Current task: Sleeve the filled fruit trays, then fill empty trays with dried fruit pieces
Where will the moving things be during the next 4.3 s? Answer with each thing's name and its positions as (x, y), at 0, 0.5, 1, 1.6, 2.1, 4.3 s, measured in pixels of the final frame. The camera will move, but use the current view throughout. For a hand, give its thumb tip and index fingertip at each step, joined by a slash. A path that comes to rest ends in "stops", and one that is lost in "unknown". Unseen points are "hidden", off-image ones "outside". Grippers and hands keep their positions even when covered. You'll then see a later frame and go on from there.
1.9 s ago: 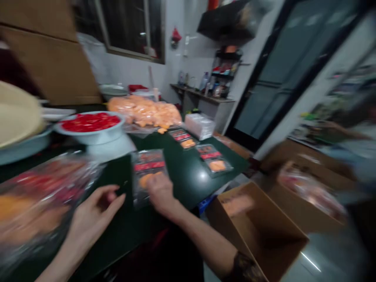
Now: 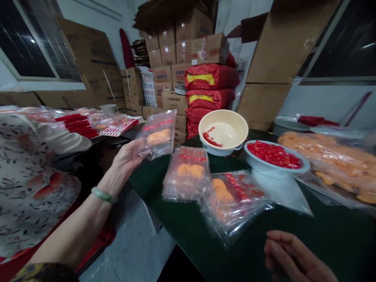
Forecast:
sleeved tray of orange pieces and red packets: (157, 133) (152, 180) stops
clear tray of orange pieces and red packets: (189, 166) (188, 167) (194, 170) outside outside outside
clear plastic sleeve: (188, 169) (187, 170) (194, 172) outside outside outside
left hand: (140, 143)/(141, 141) (141, 184)/(139, 182) (164, 174)/(163, 183) outside/(323, 271) outside/(325, 269) (319, 244)/(327, 261)

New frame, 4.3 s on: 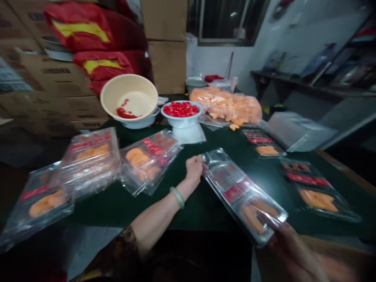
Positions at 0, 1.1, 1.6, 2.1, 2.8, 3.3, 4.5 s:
clear tray of orange pieces and red packets: (246, 197) (249, 260) (252, 261) (256, 263) (251, 259) (255, 242) (228, 223)
clear plastic sleeve: (226, 176) (217, 165) (225, 169) (221, 172) (223, 175) (223, 177) (209, 166)
left hand: (203, 157)/(206, 163) (232, 135)/(230, 131) (227, 170)/(231, 161) (217, 183)/(208, 184) (216, 193)/(215, 197) (216, 190)/(220, 193) (210, 202)/(219, 198)
right hand: (268, 220)/(265, 217) (286, 276)/(265, 252) unknown

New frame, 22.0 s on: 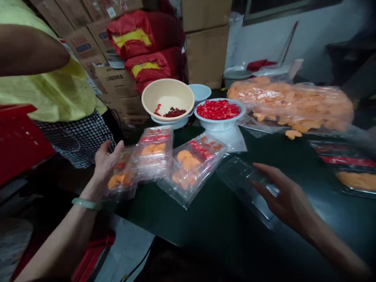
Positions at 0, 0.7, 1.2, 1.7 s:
clear tray of orange pieces and red packets: (154, 146) (155, 148) (162, 144) (185, 153)
clear plastic sleeve: (154, 148) (155, 151) (163, 146) (185, 154)
left hand: (124, 143)/(114, 141) (151, 142)/(142, 136) (149, 130)/(151, 132) (168, 128)/(171, 128)
right hand: (252, 177)/(251, 163) (168, 135)/(171, 140) (166, 130)/(165, 130) (177, 134)/(184, 118)

